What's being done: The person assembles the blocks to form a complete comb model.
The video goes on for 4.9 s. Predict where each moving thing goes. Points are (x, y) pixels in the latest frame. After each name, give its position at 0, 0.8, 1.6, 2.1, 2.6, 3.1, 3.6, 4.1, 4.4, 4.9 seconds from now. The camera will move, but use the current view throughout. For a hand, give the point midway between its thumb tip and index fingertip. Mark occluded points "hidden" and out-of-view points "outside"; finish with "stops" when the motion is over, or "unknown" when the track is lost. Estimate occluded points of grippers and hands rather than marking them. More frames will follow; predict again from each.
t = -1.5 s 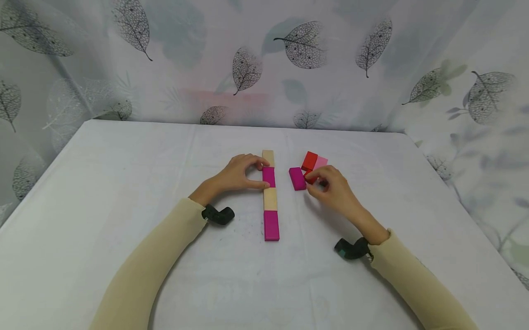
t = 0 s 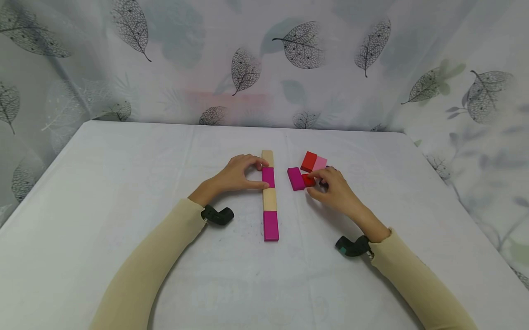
small red cube: (308, 181) (308, 185) (308, 185) (309, 181) (303, 176) (296, 172) (293, 167) (289, 162) (285, 158) (283, 154)
right hand: (312, 184) (313, 186) (312, 187) (313, 183) (307, 178) (300, 174) (296, 168) (292, 163) (289, 159) (286, 154)

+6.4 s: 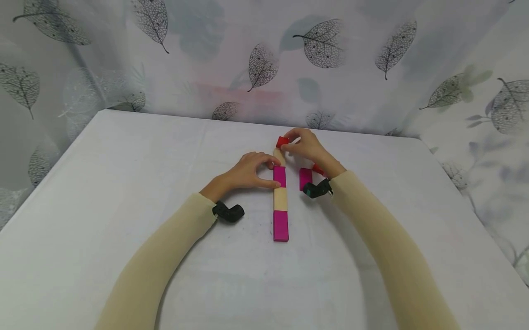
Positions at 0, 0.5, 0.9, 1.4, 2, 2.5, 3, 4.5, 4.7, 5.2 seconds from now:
right hand: (285, 142) (285, 142) (284, 143) (284, 143) (284, 143) (283, 144) (283, 144) (287, 145) (288, 146) (296, 149)

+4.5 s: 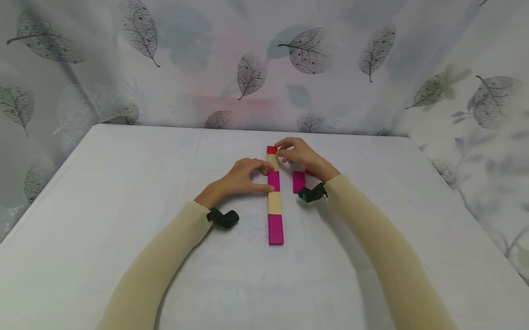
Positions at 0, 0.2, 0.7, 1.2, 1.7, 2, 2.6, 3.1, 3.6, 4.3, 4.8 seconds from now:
right hand: (278, 150) (279, 150) (287, 152) (286, 163) (288, 168) (292, 170) (298, 176) (296, 180) (294, 183) stops

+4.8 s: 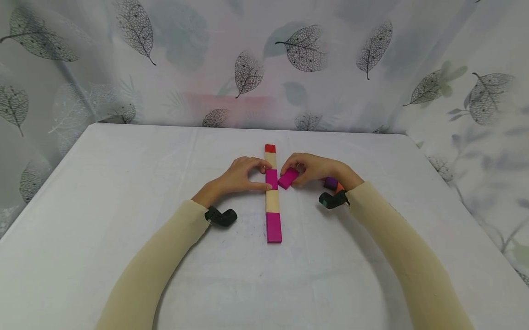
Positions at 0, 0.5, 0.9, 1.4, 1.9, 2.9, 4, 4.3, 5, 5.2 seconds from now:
magenta rectangular block: (288, 178) (289, 177) (289, 176) (289, 173) (288, 170) (288, 162) (289, 157) (288, 156) stops
right hand: (290, 180) (290, 179) (290, 178) (290, 175) (290, 172) (288, 164) (289, 158) (289, 156) stops

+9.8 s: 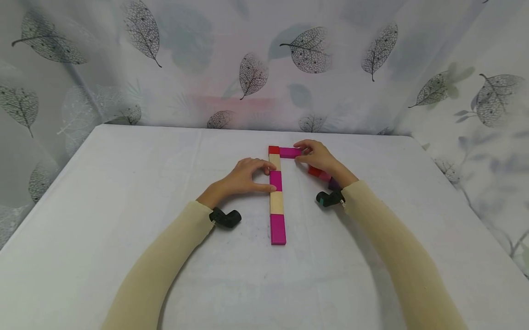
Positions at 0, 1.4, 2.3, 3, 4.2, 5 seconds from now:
right hand: (298, 152) (309, 158) (311, 166) (312, 168) (308, 167) (305, 169)

